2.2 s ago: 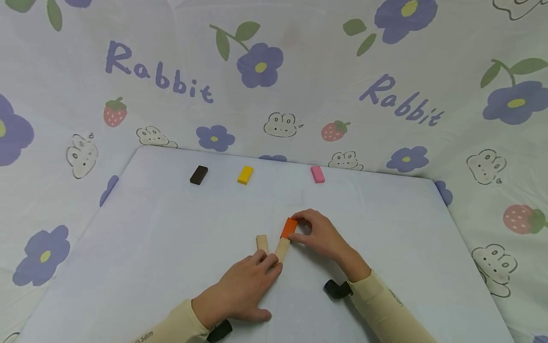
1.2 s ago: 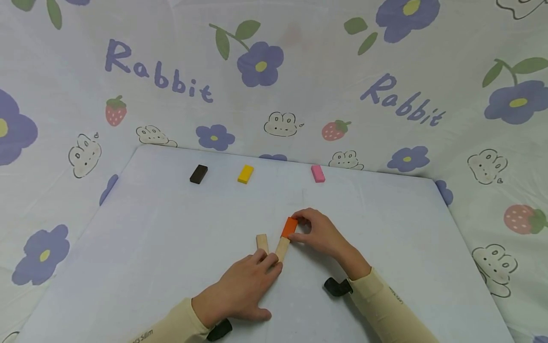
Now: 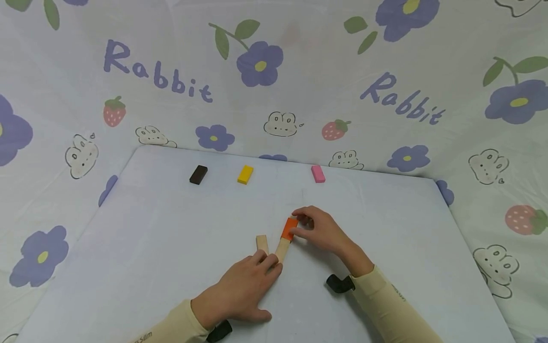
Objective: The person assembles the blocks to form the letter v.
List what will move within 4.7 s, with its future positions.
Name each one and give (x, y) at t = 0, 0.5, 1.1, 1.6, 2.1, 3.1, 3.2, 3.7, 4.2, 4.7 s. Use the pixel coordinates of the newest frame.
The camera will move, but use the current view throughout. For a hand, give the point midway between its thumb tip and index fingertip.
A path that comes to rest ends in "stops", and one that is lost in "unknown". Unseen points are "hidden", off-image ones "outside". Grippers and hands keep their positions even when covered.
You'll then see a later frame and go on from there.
right hand: (295, 218) (301, 211) (307, 203) (314, 196) (319, 190) (324, 186) (325, 185) (326, 183) (327, 180) (327, 178)

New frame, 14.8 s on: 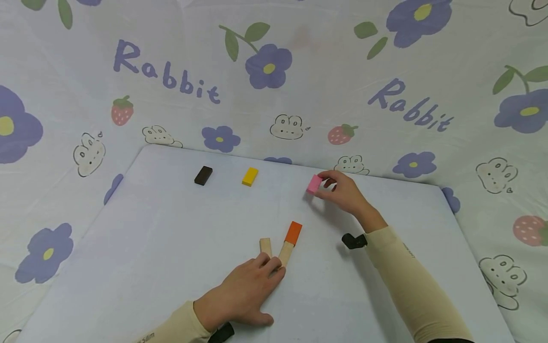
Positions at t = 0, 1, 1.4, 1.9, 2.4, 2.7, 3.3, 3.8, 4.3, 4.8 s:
pink block: (314, 185) (312, 187) (313, 187) (313, 188) (313, 188) (313, 189) (312, 194) (310, 199) (309, 202) (308, 206)
right hand: (317, 184) (315, 186) (316, 186) (316, 188) (316, 187) (316, 188) (315, 192) (313, 197) (313, 200) (312, 203)

